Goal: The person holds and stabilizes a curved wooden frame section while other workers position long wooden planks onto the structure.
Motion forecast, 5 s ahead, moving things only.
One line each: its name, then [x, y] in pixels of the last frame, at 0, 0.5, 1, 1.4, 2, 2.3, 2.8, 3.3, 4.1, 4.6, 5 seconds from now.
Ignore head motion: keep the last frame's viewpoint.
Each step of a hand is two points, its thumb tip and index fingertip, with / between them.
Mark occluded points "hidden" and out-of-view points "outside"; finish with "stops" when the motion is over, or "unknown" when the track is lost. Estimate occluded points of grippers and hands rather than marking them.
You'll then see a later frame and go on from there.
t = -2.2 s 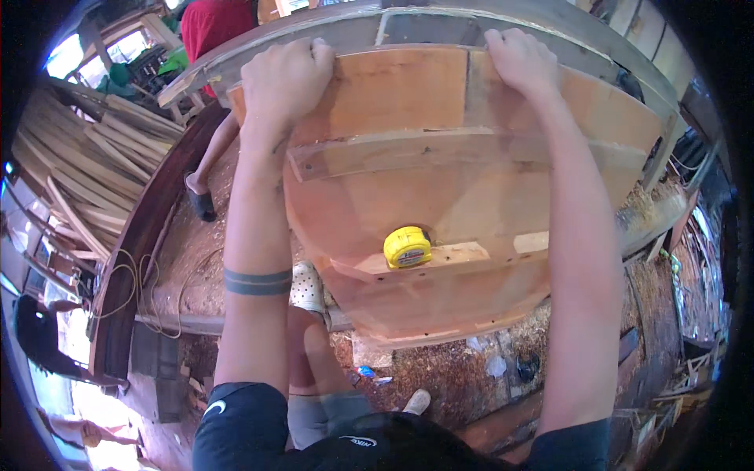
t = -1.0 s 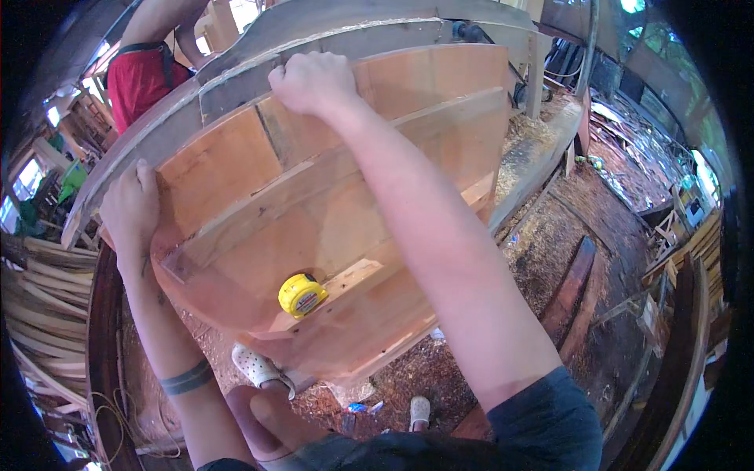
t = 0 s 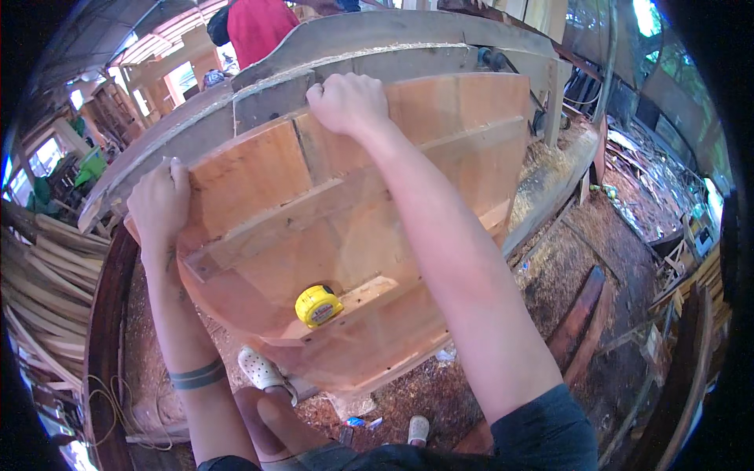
curved wooden frame panel: [348, 233] [344, 234] [343, 239] [342, 242] [339, 242] [338, 242] [336, 240] [330, 234] [335, 238] [346, 235] [333, 236]
left hand: [175, 160]/[171, 175] [177, 159]/[175, 178] [179, 158]/[176, 177] [181, 156]/[178, 174] [184, 158]/[183, 176] [185, 158]/[184, 177] [187, 158]/[186, 177] [193, 156]/[190, 177] [179, 161]/[174, 179] [180, 165]/[172, 182] [181, 160]/[180, 178]
right hand: [317, 89]/[333, 101] [319, 88]/[336, 100] [321, 87]/[338, 100] [324, 86]/[340, 99] [326, 85]/[343, 98] [325, 85]/[343, 100] [327, 83]/[346, 97] [332, 84]/[351, 98] [315, 90]/[332, 104] [310, 87]/[324, 104] [317, 84]/[336, 102]

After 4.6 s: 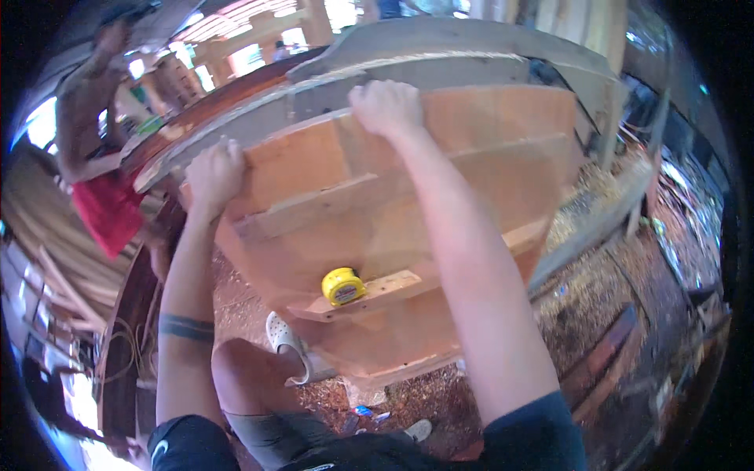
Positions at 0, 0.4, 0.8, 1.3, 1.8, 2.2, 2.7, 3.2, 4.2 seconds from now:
curved wooden frame panel: [379, 226] [364, 224] [359, 220] [340, 212] [337, 217] [340, 215] [337, 215] [340, 224] [348, 218]
left hand: [237, 144]/[228, 158] [238, 141]/[235, 156] [238, 137]/[233, 154] [249, 137]/[234, 160] [256, 129]/[233, 166] [255, 133]/[238, 155] [256, 138]/[237, 161] [265, 136]/[251, 159] [258, 137]/[243, 160]
right hand: [358, 88]/[372, 104] [364, 86]/[383, 103] [364, 84]/[388, 99] [369, 83]/[398, 93] [386, 73]/[410, 93] [383, 76]/[407, 89] [382, 75]/[408, 94] [406, 78]/[426, 90] [377, 80]/[404, 96]

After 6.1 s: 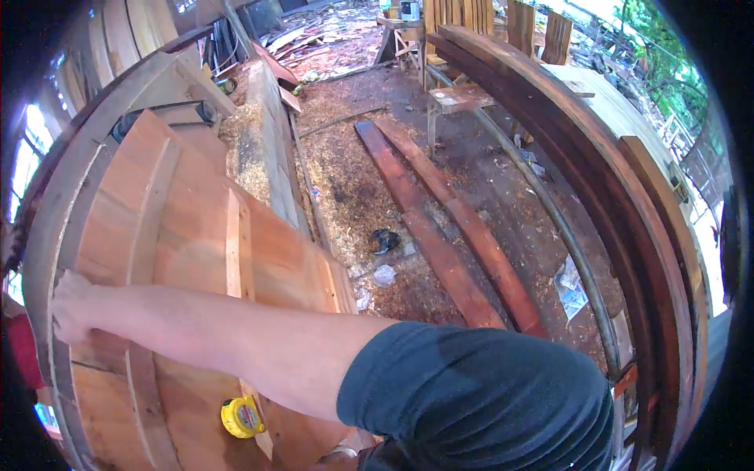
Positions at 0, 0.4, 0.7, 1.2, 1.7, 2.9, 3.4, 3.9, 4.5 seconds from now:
curved wooden frame panel: [194, 318] [192, 320] [187, 341] [182, 386] [195, 338] [184, 369] [185, 366] [183, 371] [182, 376]
right hand: [64, 324]/[70, 319] [64, 325]/[72, 318] [60, 325]/[72, 317] [79, 290]/[86, 285] [68, 226]/[84, 230] [65, 256]/[80, 247] [67, 249]/[81, 239] [67, 256]/[80, 247] [64, 265]/[78, 252]

